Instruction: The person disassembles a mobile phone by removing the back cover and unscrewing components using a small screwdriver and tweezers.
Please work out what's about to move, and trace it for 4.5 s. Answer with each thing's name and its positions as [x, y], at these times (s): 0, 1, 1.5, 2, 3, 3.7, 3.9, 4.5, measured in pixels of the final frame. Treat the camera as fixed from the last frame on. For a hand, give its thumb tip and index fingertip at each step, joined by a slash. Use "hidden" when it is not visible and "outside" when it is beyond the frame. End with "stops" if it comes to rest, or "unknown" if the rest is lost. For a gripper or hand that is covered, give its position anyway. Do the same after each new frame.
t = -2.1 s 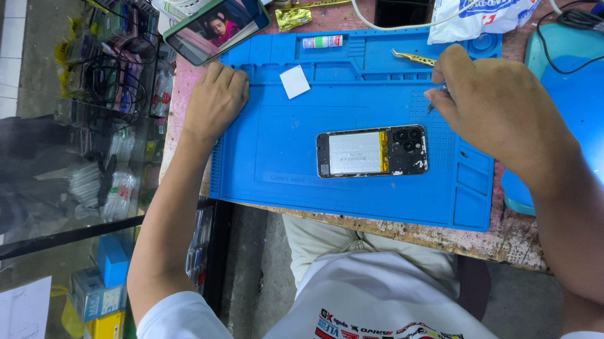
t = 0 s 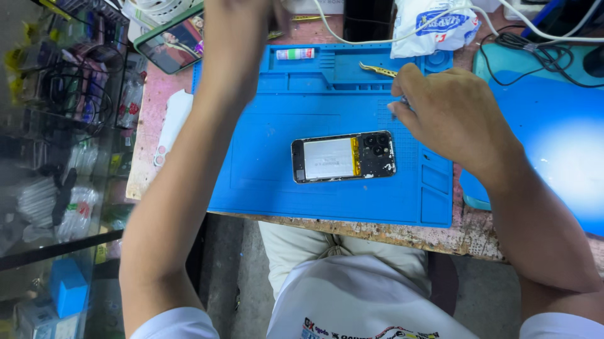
opened smartphone with exposed battery: [343, 156] [336, 150] [334, 149] [333, 149] [334, 148] [336, 149] [341, 148] [336, 154]
small screwdriver with red cap: [400, 106] [367, 134] [362, 136] [357, 138] [363, 135] [369, 127] [371, 121] [389, 99]
left hand: [305, 14]/outside [316, 181]/[292, 115] [316, 179]/[293, 115] [318, 180]/[291, 116] [318, 180]/[292, 116] [317, 178]/[295, 114] [328, 170]/[317, 127] [261, 107]/[259, 104]
right hand: [393, 108]/[407, 90] [357, 138]/[368, 122] [344, 149]/[336, 126] [360, 142]/[348, 121] [364, 142]/[352, 121] [359, 131]/[362, 107] [359, 126]/[376, 100] [385, 102]/[407, 86]

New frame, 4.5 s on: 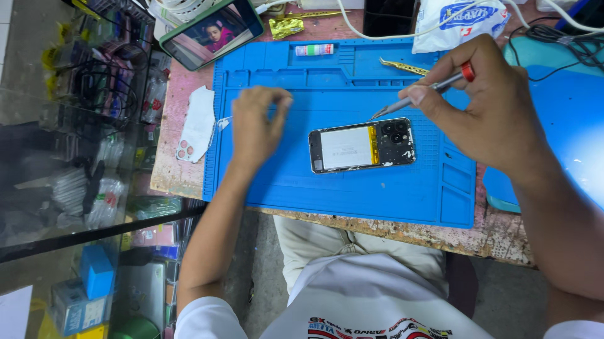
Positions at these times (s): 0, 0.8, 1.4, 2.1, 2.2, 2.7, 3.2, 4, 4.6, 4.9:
small screwdriver with red cap: [423, 92] [422, 94] [422, 90] [434, 113] [434, 113] [437, 106] [425, 112] [422, 102] [421, 112] [416, 114]
left hand: [288, 101]/[287, 98] [352, 134]/[354, 107] [324, 102]/[322, 115] [347, 179]/[346, 119] [344, 176]/[344, 120] [338, 173]/[332, 120] [336, 183]/[328, 123] [382, 241]/[337, 177] [404, 228]/[373, 174] [405, 268]/[423, 244]
right hand: [418, 95]/[442, 79] [414, 92]/[440, 72] [415, 92]/[446, 68] [418, 119]/[437, 107] [419, 117]/[435, 106] [423, 106]/[445, 100] [410, 114]/[427, 103] [414, 96]/[429, 83] [414, 112]/[404, 89] [415, 117]/[409, 95]

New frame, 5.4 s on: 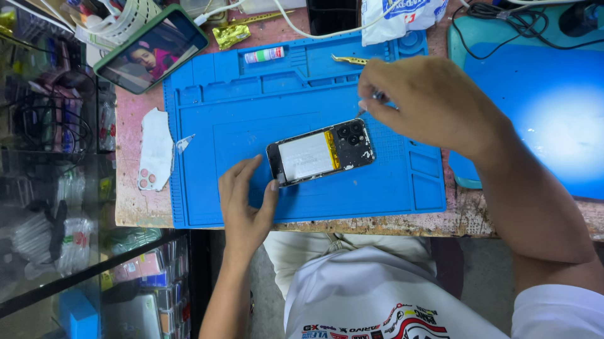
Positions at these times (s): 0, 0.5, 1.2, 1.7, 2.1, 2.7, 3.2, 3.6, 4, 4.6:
small screwdriver with red cap: [372, 102] [366, 97] [382, 80] [373, 116] [373, 117] [357, 116] [379, 120] hidden hidden hidden
left hand: [277, 184]/[260, 159] [320, 135]/[319, 129] [183, 93]/[180, 82] [304, 181]/[280, 129] [304, 183]/[275, 132] [305, 182]/[275, 130] [303, 179]/[270, 131] [304, 180]/[265, 129] stops
right hand: [367, 103]/[371, 93] [360, 102]/[375, 80] [373, 79]/[382, 55] [363, 124]/[371, 109] [363, 122]/[371, 107] [359, 126]/[360, 110] [375, 125]/[378, 112] [364, 136]/[368, 126] [345, 143]/[353, 135] [341, 145]/[350, 136]

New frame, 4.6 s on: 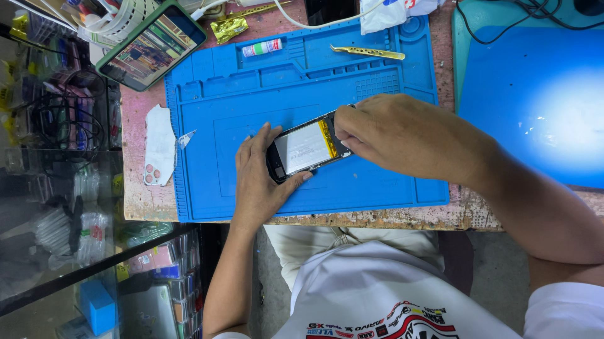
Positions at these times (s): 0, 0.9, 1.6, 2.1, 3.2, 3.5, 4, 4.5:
opened smartphone with exposed battery: [314, 144] [317, 143] [318, 149] [320, 150] stops
left hand: [311, 177]/[266, 124] [311, 180]/[271, 126] [313, 181]/[260, 125] [313, 182]/[259, 124] [332, 176]/[310, 132] [330, 175]/[306, 132] [328, 177]/[300, 129] [328, 177]/[296, 125]
right hand: [345, 143]/[355, 133] [359, 148]/[374, 135] [351, 146]/[365, 137] [354, 153]/[341, 131] [345, 151]/[353, 138] [342, 155]/[351, 138] [337, 160]/[336, 146] [335, 160]/[325, 147]

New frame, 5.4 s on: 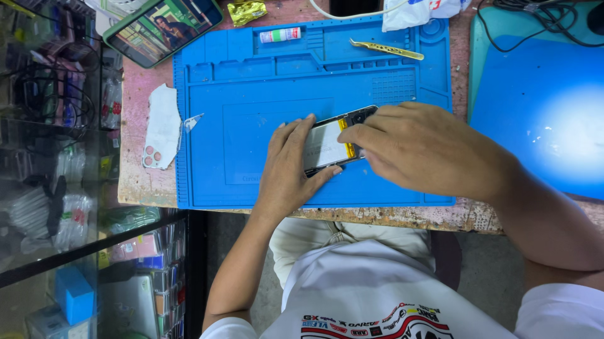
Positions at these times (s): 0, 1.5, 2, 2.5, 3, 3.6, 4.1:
small screwdriver with red cap: hidden [386, 136] [386, 136] [388, 134] [387, 121] [409, 125] [396, 126]
left hand: [338, 173]/[309, 117] [326, 161]/[325, 154] [325, 162]/[325, 154] [322, 158]/[322, 149] [335, 141]/[350, 137] [195, 76]/[198, 60] [334, 170]/[320, 115]
right hand: [362, 158]/[350, 137] [379, 140]/[389, 127] [382, 141]/[390, 129] [381, 140]/[393, 124] [382, 130]/[396, 111] [404, 128]/[415, 114] [388, 134]/[400, 119]

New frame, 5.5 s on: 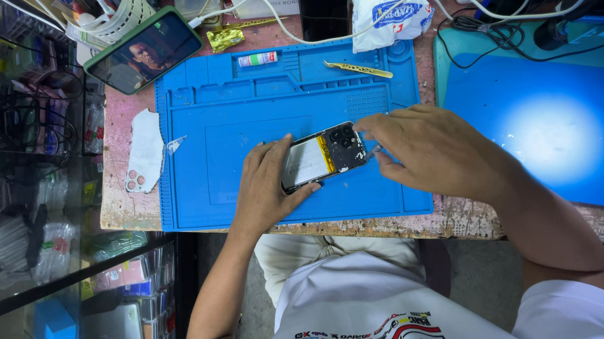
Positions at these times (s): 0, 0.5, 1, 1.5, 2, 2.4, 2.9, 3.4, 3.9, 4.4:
opened smartphone with exposed battery: [318, 156] [318, 157] [321, 157] [319, 164] [319, 164] [319, 164] [306, 169] [309, 168] [314, 170] [323, 169]
small screwdriver with red cap: [375, 151] [372, 151] [379, 150] [373, 141] [394, 116] [388, 123] [389, 118] [372, 118] [360, 129] [333, 136]
left hand: [318, 188]/[287, 134] [318, 189]/[285, 135] [320, 189]/[287, 135] [335, 172]/[328, 157] [196, 107]/[193, 103] [306, 174]/[292, 134] [302, 150]/[298, 146] [292, 190]/[300, 178] [301, 199]/[267, 146] [315, 205]/[273, 141]
right hand: [376, 156]/[362, 128] [371, 160]/[381, 139] [376, 158]/[383, 145] [371, 145]/[386, 127] [385, 122]/[403, 110] [383, 126]/[397, 115] [386, 117]/[403, 107] [363, 120]/[380, 111] [354, 130]/[366, 120] [326, 140]/[337, 129]

